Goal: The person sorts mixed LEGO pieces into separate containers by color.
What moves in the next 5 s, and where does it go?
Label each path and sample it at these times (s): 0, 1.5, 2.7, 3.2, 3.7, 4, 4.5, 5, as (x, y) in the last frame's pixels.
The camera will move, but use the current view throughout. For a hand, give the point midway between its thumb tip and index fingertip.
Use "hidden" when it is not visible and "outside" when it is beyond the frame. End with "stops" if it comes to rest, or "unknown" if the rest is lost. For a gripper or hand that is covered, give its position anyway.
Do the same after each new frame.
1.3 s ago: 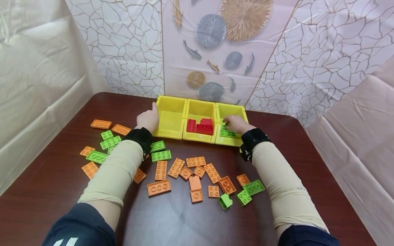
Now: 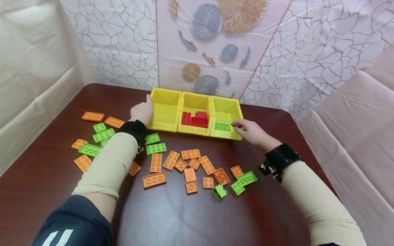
green rectangular LEGO plate: (247, 178) (245, 159) (221, 120) stops
right hand: (236, 126) (247, 161) (224, 119) (223, 120) (228, 122) (238, 130) (242, 171) (239, 187)

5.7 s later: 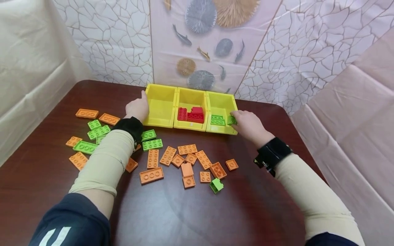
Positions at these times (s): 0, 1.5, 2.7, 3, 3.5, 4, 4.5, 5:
tall green LEGO brick: (217, 185) (217, 185) (221, 152) (232, 124) (228, 121) stops
left hand: (149, 98) (149, 97) (149, 97) (149, 98) (149, 97) (149, 97) (148, 98) (151, 106)
right hand: (236, 122) (229, 129) (225, 153) (233, 125) (234, 120) (233, 121) (238, 103) (238, 103)

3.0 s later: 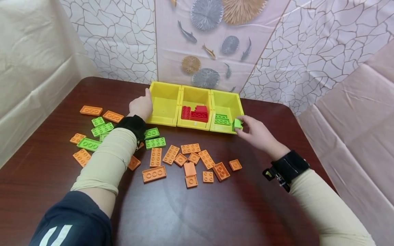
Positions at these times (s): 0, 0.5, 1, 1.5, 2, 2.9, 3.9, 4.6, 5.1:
green rectangular LEGO plate: (151, 133) (151, 133) (151, 133) (151, 133) (151, 133) (160, 131) (226, 113) (221, 116) (221, 116)
left hand: (153, 96) (153, 96) (153, 95) (152, 96) (154, 104) (165, 135) (225, 112) (222, 115) (193, 118)
right hand: (238, 125) (239, 120) (237, 121) (243, 102) stops

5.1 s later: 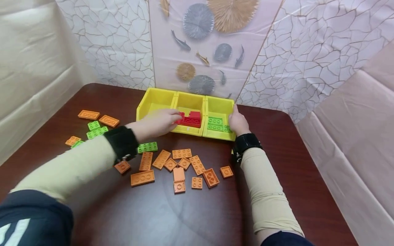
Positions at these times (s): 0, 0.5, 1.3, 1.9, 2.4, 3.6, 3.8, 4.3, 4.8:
green rectangular LEGO plate: (148, 147) (148, 147) (162, 136) (222, 119) (219, 120) (214, 120) stops
green rectangular LEGO plate: (97, 133) (97, 133) (97, 133) (97, 133) (97, 133) hidden hidden (96, 129) (102, 126)
left hand: (184, 122) (151, 142) (166, 140) (222, 118) (220, 118) (108, 127) (104, 131) (106, 130) (110, 126)

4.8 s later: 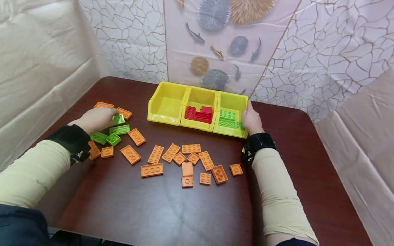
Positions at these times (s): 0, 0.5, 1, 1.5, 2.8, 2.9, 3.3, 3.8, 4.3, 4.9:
green rectangular LEGO plate: (116, 119) (205, 119) (235, 118) (233, 115) (228, 115) stops
green rectangular LEGO plate: (119, 130) (119, 130) (119, 130) (119, 130) (119, 130) (119, 130) (121, 129) (131, 110) (219, 113) (234, 104)
left hand: (123, 120) (208, 118) (236, 117) (233, 119) (125, 118) (124, 121) (130, 129) (140, 114) (218, 114) (236, 103)

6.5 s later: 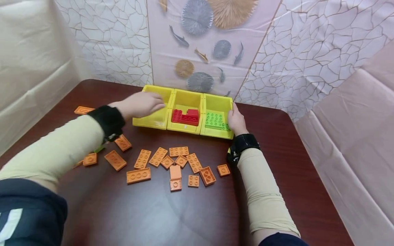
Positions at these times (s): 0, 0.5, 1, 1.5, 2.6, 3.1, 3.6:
green rectangular LEGO plate: (79, 144) (79, 144) (81, 140) (138, 116) (218, 110) (216, 114) hidden
left hand: (169, 107) (100, 129) (87, 140) (141, 120) (217, 111) (214, 113) (224, 124)

